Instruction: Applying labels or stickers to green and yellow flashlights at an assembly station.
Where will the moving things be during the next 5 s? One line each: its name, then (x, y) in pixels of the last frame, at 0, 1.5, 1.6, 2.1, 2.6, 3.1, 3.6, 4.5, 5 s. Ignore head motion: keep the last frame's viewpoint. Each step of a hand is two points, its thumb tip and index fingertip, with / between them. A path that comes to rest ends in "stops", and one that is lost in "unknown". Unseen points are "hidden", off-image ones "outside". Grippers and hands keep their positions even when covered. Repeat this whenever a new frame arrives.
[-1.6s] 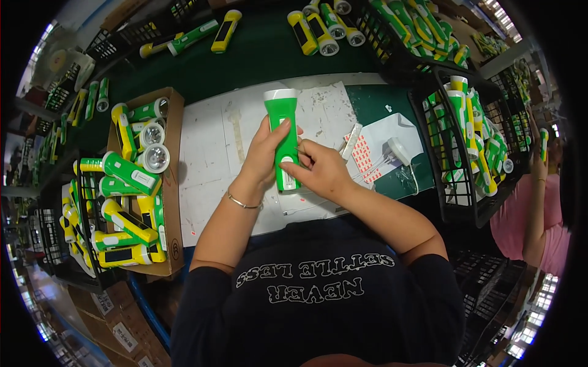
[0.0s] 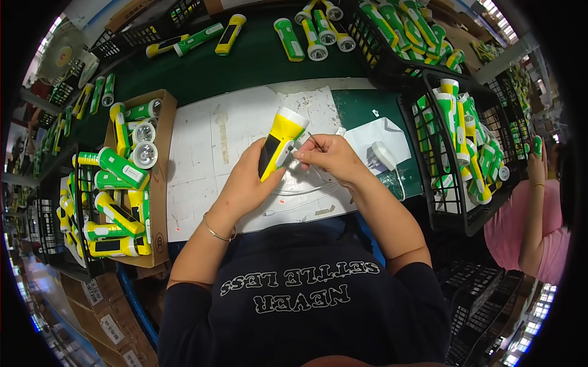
green and yellow flashlight: (280, 144) (477, 145) (475, 137) (477, 130) (471, 132) stops
green and yellow flashlight: (231, 34) (249, 26) (244, 28) (256, 35) (262, 145) (256, 139) (265, 171) (264, 177) (262, 146)
white multi-head charging cable: (323, 182) (309, 185) stops
thin metal pick: (315, 141) hidden hidden hidden hidden (291, 150) hidden hidden hidden
left hand: (280, 174)/(269, 143) (251, 55)/(238, 39) (247, 56)/(233, 40) (236, 49)/(252, 47) (246, 119)/(266, 128) (252, 118)/(274, 130) (259, 124)/(280, 123) (270, 134)/(289, 128) (262, 120)/(276, 128)
right hand: (296, 156)/(299, 157) (479, 152)/(486, 152) (476, 150)/(483, 149) (481, 142)/(484, 144) (442, 128)/(449, 120) (293, 158)/(298, 156) (276, 207)/(270, 211) (262, 218)/(265, 221) (304, 159)/(301, 169)

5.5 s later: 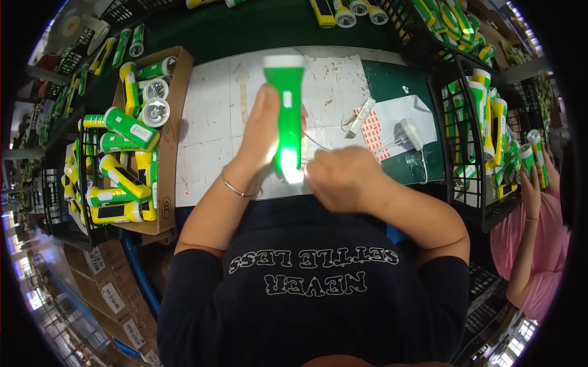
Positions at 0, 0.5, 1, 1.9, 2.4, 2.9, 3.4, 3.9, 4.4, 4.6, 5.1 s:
green and yellow flashlight: (287, 117) (292, 124) (300, 128) (275, 126) (293, 121) (234, 107) (264, 123) (267, 126) (276, 129) (284, 124) (287, 131)
blade with white wrapped handle: (360, 117) (360, 117) (360, 117) (360, 117) (360, 117) (360, 117) (363, 111) (357, 117) (346, 126) (321, 150) (315, 154)
white multi-head charging cable: (322, 147) (322, 147) (322, 147) (324, 153) (331, 155) (326, 153) (331, 155) stops
thin metal pick: hidden hidden (351, 108) (320, 122) (328, 121) hidden hidden hidden hidden hidden hidden
left hand: (268, 86)/(294, 97) (294, 104)/(298, 97) (295, 148)/(291, 114) (286, 143)/(272, 108) (292, 144)/(279, 100) (249, 114)/(239, 91) (258, 113)/(274, 96) (265, 118)/(283, 104) (289, 143)/(282, 101) (309, 167)/(289, 99) (314, 166)/(286, 103)
right hand: (310, 182)/(319, 178) (300, 139)/(329, 142) (333, 138)/(324, 95) (306, 129)/(310, 126) (311, 129)/(316, 134) (326, 140)/(338, 131) (358, 116)/(368, 107) (371, 123)/(362, 111) (354, 137)/(351, 127) (333, 161)/(330, 150) (323, 164)/(320, 155)

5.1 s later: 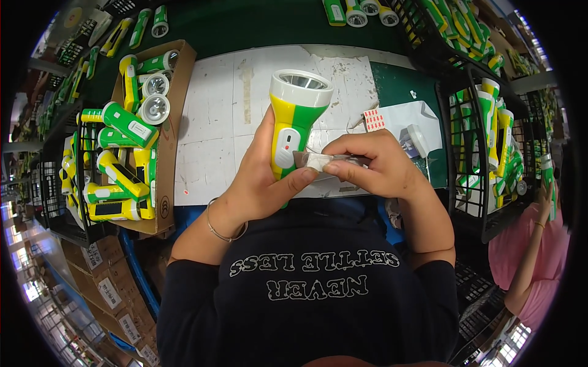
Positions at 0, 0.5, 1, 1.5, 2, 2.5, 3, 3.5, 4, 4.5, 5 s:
green and yellow flashlight: (292, 136) (293, 138) (295, 140) (290, 142) (318, 178) (317, 146) (300, 142) (309, 133) (319, 159) (327, 159) (327, 158)
blade with white wrapped handle: (321, 161) (321, 161) (323, 162) (357, 132) hidden hidden hidden (369, 139) stops
left hand: (319, 174)/(291, 106) (320, 172)/(294, 106) (318, 171)/(295, 108) (309, 158)/(296, 117) (316, 190)/(341, 157) (326, 162)/(321, 128) (294, 115)/(309, 125) (299, 107)/(315, 116) (316, 100)/(325, 93) (322, 103)/(336, 102) (324, 129)/(334, 128)
right hand: (328, 172)/(325, 162) (328, 170)/(326, 162) (329, 170)/(329, 159) (361, 129)/(362, 124) (329, 112)/(332, 122) (320, 95)/(329, 108) (340, 128)/(332, 145) (312, 169)/(310, 175) (302, 201)/(302, 209) (303, 197)/(310, 211) (304, 196)/(309, 212)

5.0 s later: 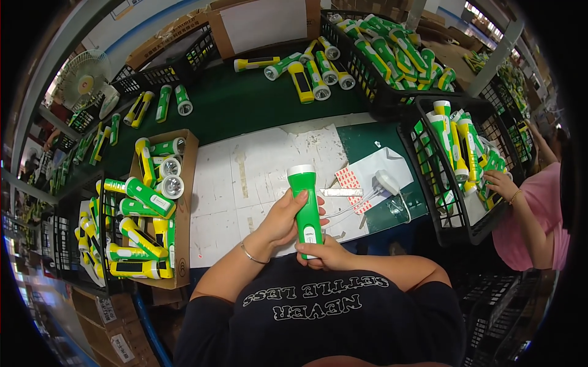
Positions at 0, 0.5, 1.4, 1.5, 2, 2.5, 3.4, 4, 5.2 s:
green and yellow flashlight: (306, 212) (450, 122) (458, 155) stops
green and yellow flashlight: (317, 80) (317, 80) (319, 79) (319, 81) (283, 180) (278, 178) stops
left hand: (304, 192)/(313, 189) (265, 172)/(291, 163) (273, 170)/(284, 159) (275, 171)/(283, 159) (275, 172)/(301, 177) (274, 162)/(287, 164) (273, 160)/(283, 163) (267, 163)/(281, 166) (265, 172)/(270, 154)
right hand: (296, 247)/(304, 260) (437, 156)/(447, 159) (325, 109)/(320, 89) (325, 102)/(323, 83) (294, 154)/(282, 139) (310, 181)/(307, 176) (296, 195)/(300, 191) (281, 204)/(301, 202) (297, 210)/(299, 207)

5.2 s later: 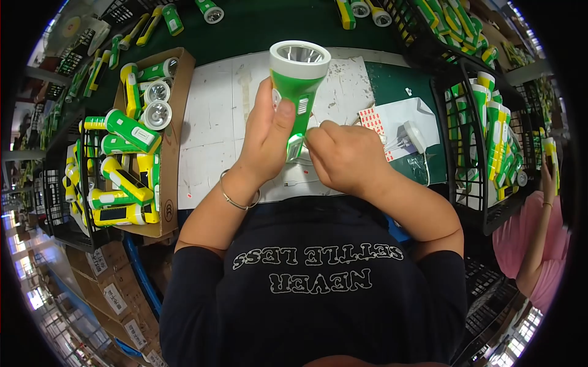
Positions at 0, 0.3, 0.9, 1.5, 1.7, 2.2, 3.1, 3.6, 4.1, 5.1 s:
green and yellow flashlight: (296, 103) (259, 94) (287, 94) (295, 119) (296, 123) (319, 131) (311, 166) (293, 143) (292, 136) (309, 129)
thin metal pick: hidden hidden hidden (319, 127) (328, 118) (344, 99) hidden hidden hidden hidden
left hand: (282, 97)/(290, 77) (229, 86)/(253, 62) (272, 116)/(266, 68) (286, 97)/(305, 94) (296, 102)/(303, 99) (328, 159)/(316, 122) (332, 173)/(331, 151) (294, 116)/(313, 124) (291, 109)/(309, 115) (270, 155)/(271, 132)
right hand: (313, 151)/(318, 148) (307, 195)/(319, 191) (310, 188)/(318, 181) (297, 151)/(329, 146) (305, 146)/(335, 148) (334, 106)/(335, 101) (318, 108)/(321, 124) (351, 89)/(338, 110) (351, 93)/(338, 112) (348, 147)/(341, 100)

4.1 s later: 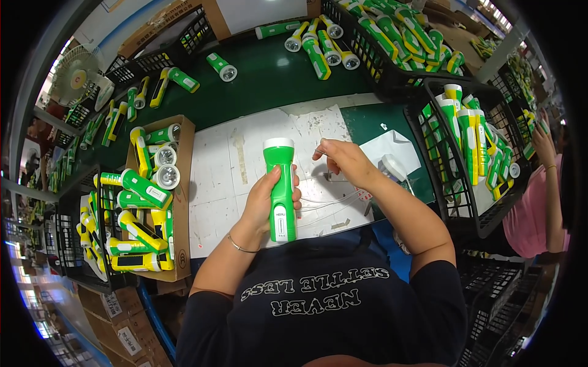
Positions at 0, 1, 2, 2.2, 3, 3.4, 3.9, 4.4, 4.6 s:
green and yellow flashlight: (280, 189) (293, 181) (279, 189) (285, 188) (273, 166) (470, 124) (466, 122) (463, 124) (465, 127)
white multi-head charging cable: (331, 203) (331, 203) (327, 204) (328, 205) (324, 209) stops
left hand: (275, 166)/(293, 169) (264, 208)/(263, 188) (290, 199)/(275, 168) (297, 201)/(281, 168) (284, 175)/(279, 150) (273, 163)/(283, 143) (285, 153)/(288, 140) (319, 91)/(311, 75) (332, 80)/(325, 67)
right hand: (323, 144)/(318, 161) (327, 191)/(315, 152) (303, 186)/(304, 184) (303, 187)/(307, 189) (293, 215)/(297, 190) (467, 140)/(482, 141) (461, 144)/(475, 151) (464, 143)/(480, 146) (472, 158)/(485, 137)

